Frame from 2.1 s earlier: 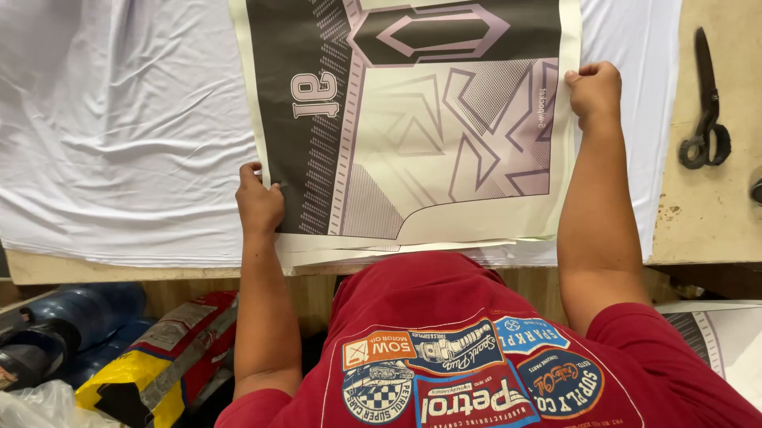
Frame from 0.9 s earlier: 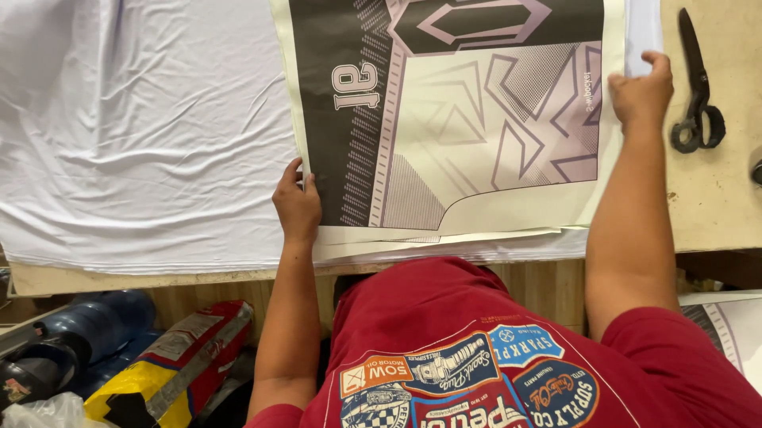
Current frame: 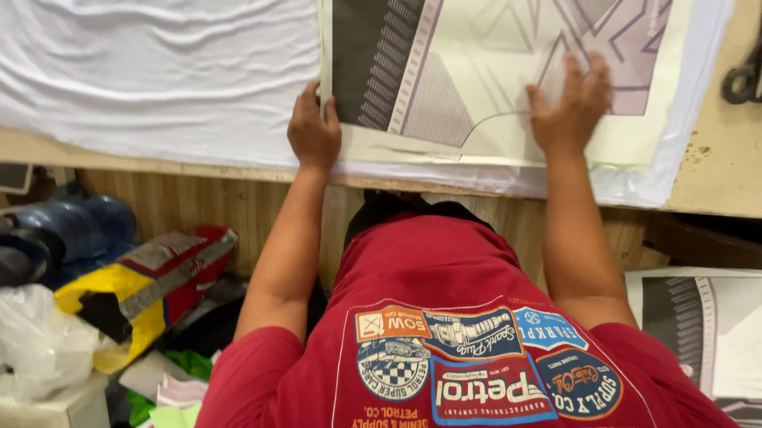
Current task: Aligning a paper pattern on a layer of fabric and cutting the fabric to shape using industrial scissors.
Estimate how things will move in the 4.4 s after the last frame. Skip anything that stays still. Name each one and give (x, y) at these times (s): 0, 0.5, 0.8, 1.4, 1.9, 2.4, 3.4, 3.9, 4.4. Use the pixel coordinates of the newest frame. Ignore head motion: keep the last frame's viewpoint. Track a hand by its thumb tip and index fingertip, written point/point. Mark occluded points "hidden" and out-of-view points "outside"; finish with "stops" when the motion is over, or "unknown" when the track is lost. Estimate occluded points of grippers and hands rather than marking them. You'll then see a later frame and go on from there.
printed paper pattern stack: (498, 65) (484, 97) (493, 104) (501, 59) (513, 23) outside outside stops
left hand: (327, 99)/(318, 82) (328, 119)/(331, 106) (327, 115)/(325, 96) (318, 111)/(315, 87) (324, 116)/(328, 99) (420, 27)/outside outside outside outside
right hand: (530, 84)/(567, 57) (620, 109)/(655, 104) (618, 110)/(637, 110) (643, 125)/(663, 116) (647, 126)/(660, 116) outside outside outside outside

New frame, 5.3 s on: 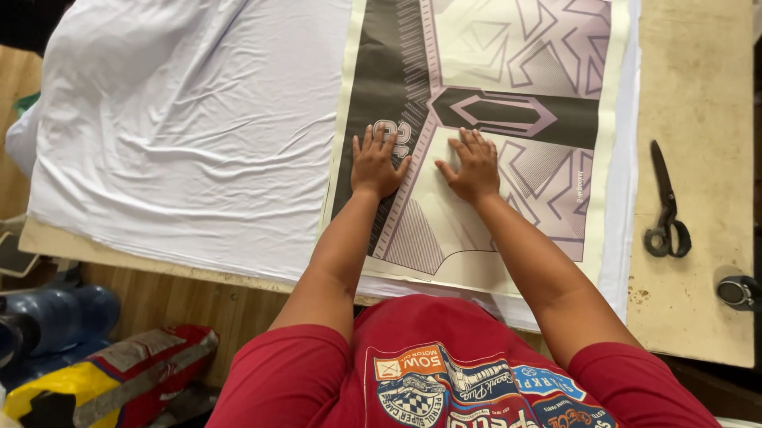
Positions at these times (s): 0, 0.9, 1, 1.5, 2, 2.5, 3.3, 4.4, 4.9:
left hand: (411, 159)/(396, 133) (410, 158)/(396, 133) (411, 158)/(397, 133) (411, 158)/(397, 133) (409, 157)/(396, 133) (407, 156)/(391, 141) (388, 166)/(371, 140) (335, 139)/(335, 147) (338, 133)/(343, 135)
right hand: (436, 162)/(450, 140) (436, 164)/(450, 140) (437, 163)/(451, 140) (438, 163)/(451, 140) (440, 160)/(463, 132) (441, 156)/(459, 147) (514, 181)/(526, 166) (603, 162)/(613, 165) (609, 163)/(611, 167)

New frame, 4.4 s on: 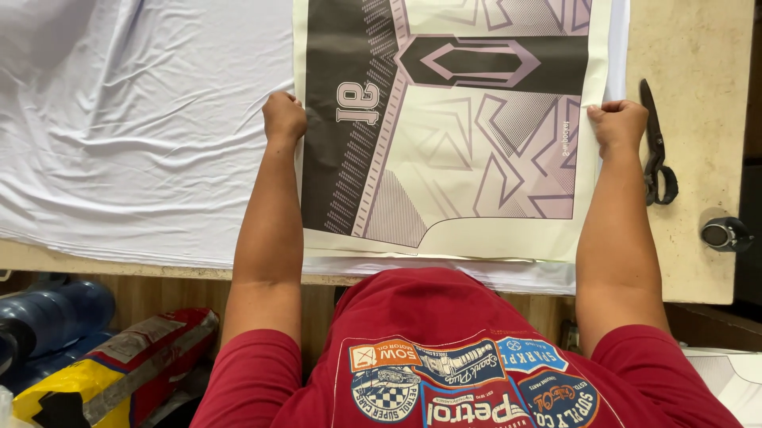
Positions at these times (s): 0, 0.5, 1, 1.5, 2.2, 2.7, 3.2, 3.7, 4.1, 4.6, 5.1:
left hand: (293, 107)/(294, 116) (295, 100)/(301, 101) (295, 105)/(297, 105) (293, 105)/(296, 102) (293, 104)/(296, 103) (296, 99)/(297, 104) (299, 95)/(291, 88) (420, 153)/(404, 129) (429, 157)/(408, 123) stops
right hand: (587, 105)/(598, 107) (594, 105)/(595, 110) (596, 106)/(595, 111) (590, 100)/(593, 113) (594, 102)/(594, 116) (594, 99)/(595, 116) (579, 107)/(603, 90) (443, 155)/(447, 138) (483, 149)/(496, 129) (634, 152)/(659, 136) (643, 147)/(658, 154)

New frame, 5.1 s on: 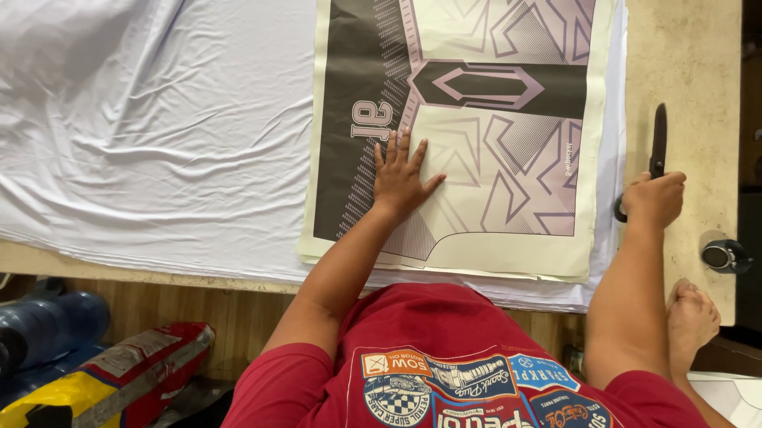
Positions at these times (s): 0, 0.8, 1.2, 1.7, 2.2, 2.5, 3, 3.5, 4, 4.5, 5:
large black scissors: (656, 166) (500, 182) (500, 184) (500, 184) (500, 182) (482, 175) (475, 156) (467, 126) (461, 120) (472, 130) (472, 130)
left hand: (444, 176)/(425, 139) (331, 182)/(313, 166) (353, 180)/(348, 164) (393, 193)/(369, 168) (397, 193)/(371, 164) (396, 194)/(371, 163) (400, 194)/(372, 163) (412, 188)/(378, 164) (390, 131)/(371, 114) (336, 118)/(313, 94) (336, 118)/(312, 92)
right hand: (649, 173)/(664, 179) (498, 195)/(512, 188) (497, 195)/(510, 188) (496, 195)/(510, 188) (495, 195)/(511, 187) (479, 188)/(492, 178) (471, 168)/(484, 161) (464, 137)/(475, 131) (457, 123)/(472, 108) (553, 113)/(577, 94) (555, 110)/(583, 96)

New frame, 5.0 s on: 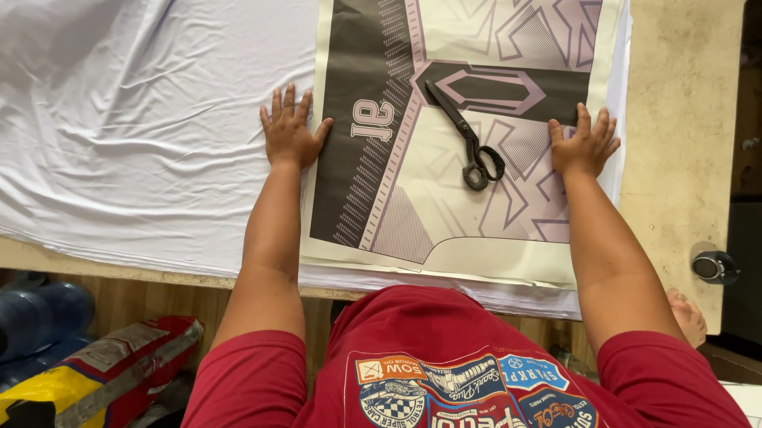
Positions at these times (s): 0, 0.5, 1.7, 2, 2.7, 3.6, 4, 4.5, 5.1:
left hand: (332, 121)/(309, 93) (332, 120)/(309, 93) (332, 120)/(308, 93) (332, 120)/(308, 93) (331, 120)/(307, 93) (332, 120)/(308, 94) (333, 121)/(309, 95) (330, 121)/(337, 84) (385, 131)/(361, 106)
right hand: (552, 120)/(580, 107) (553, 120)/(581, 107) (552, 120)/(581, 107) (551, 120)/(580, 107) (551, 120)/(579, 107) (551, 120)/(580, 107) (552, 121)/(580, 108) (547, 117)/(563, 110) (446, 161)/(468, 132)

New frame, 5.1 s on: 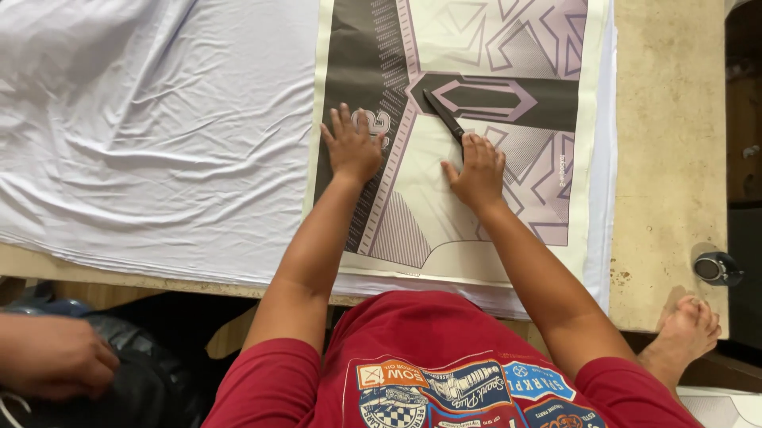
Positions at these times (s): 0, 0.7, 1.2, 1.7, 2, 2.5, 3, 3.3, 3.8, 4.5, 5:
left hand: (384, 136)/(360, 113) (356, 156)/(337, 130) (345, 153)/(326, 130) (345, 152)/(326, 128) (345, 153)/(326, 130) (345, 151)/(326, 128) stops
right hand: (443, 164)/(465, 136) (492, 170)/(508, 153) (500, 168)/(519, 152) (500, 167)/(520, 151) (501, 168)/(520, 152) (499, 167)/(519, 149) stops

